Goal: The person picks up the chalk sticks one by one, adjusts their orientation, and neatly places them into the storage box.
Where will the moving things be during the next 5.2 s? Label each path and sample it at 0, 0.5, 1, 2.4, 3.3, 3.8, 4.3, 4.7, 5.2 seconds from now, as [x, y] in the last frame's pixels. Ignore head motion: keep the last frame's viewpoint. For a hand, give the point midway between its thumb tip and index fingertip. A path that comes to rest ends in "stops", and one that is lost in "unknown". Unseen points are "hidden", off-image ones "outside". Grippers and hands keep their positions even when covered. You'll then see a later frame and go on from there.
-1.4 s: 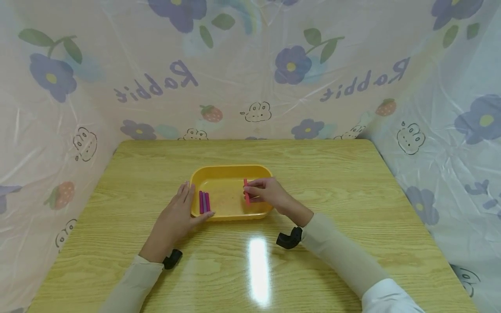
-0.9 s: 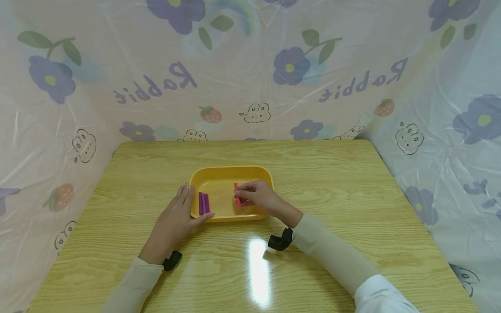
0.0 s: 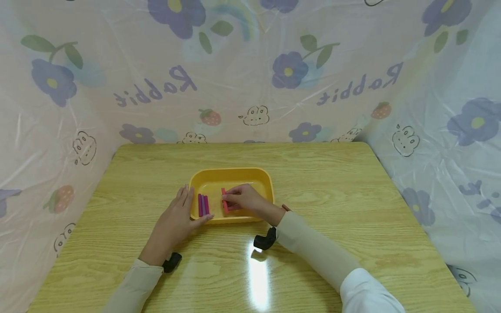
bright red chalk stick: [225, 201] [221, 202] [219, 203] [218, 204] [216, 204] [210, 204] stops
right hand: [223, 198] [220, 199] [218, 200] [217, 201] [217, 201] [218, 200] [219, 198] [224, 191] [265, 180]

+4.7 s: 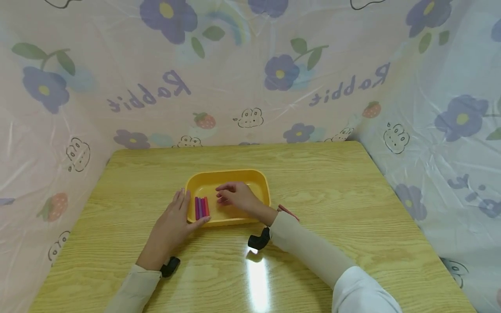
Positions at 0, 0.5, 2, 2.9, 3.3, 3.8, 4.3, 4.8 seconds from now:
right hand: [220, 193] [261, 180] [289, 206] [286, 213] stops

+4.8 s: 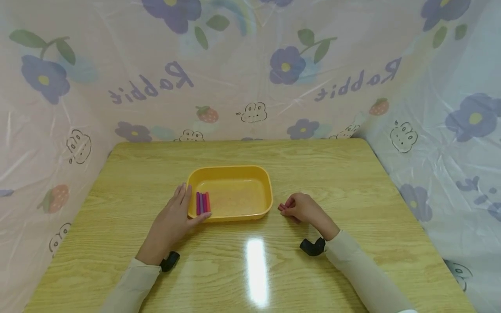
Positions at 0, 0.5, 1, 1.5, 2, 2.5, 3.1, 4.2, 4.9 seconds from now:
reddish-brown chalk stick: [290, 209] [291, 207] [293, 201] [293, 200] [293, 200] [290, 196] [287, 193] [277, 193] [271, 193]
right hand: [287, 212] [289, 208] [290, 202] [291, 198] [291, 197] [290, 193] [287, 188] [275, 188] [270, 188]

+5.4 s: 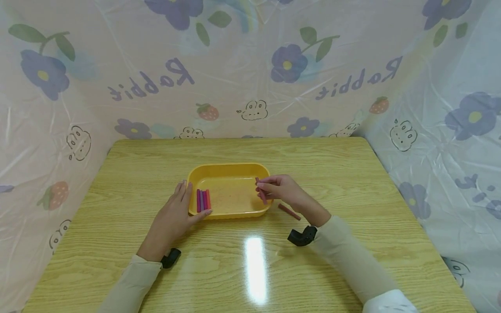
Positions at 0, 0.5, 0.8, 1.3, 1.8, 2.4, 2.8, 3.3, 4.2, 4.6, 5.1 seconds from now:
reddish-brown chalk stick: [261, 190] [250, 190] [244, 190] [233, 193] [227, 194] [220, 194] [218, 197] [218, 198] [216, 199] stops
right hand: [260, 187] [249, 187] [242, 187] [232, 189] [226, 190] [220, 190] [217, 193] stops

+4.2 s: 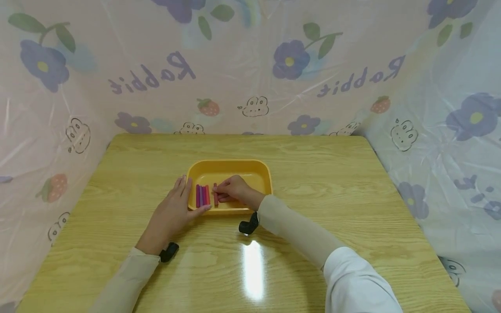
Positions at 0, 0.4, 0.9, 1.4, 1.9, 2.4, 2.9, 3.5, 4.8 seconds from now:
reddish-brown chalk stick: hidden hidden hidden hidden hidden [289, 208] [289, 208] [289, 207] [295, 196]
right hand: [215, 191] [215, 191] [215, 191] [216, 187] [217, 177] [261, 166] [297, 189] [289, 206] [294, 197]

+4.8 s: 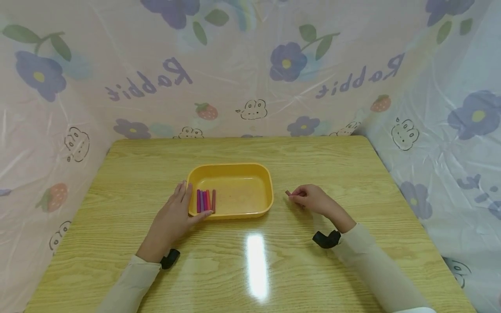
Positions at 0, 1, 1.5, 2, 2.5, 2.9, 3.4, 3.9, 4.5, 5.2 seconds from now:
reddish-brown chalk stick: [294, 199] [290, 187] [284, 185] [277, 184] [269, 185] [260, 189] [246, 192] [236, 195] [227, 198] [225, 201]
right hand: [294, 200] [292, 185] [285, 182] [279, 181] [270, 182] [261, 187] [246, 190] [236, 192] [226, 197] [225, 199]

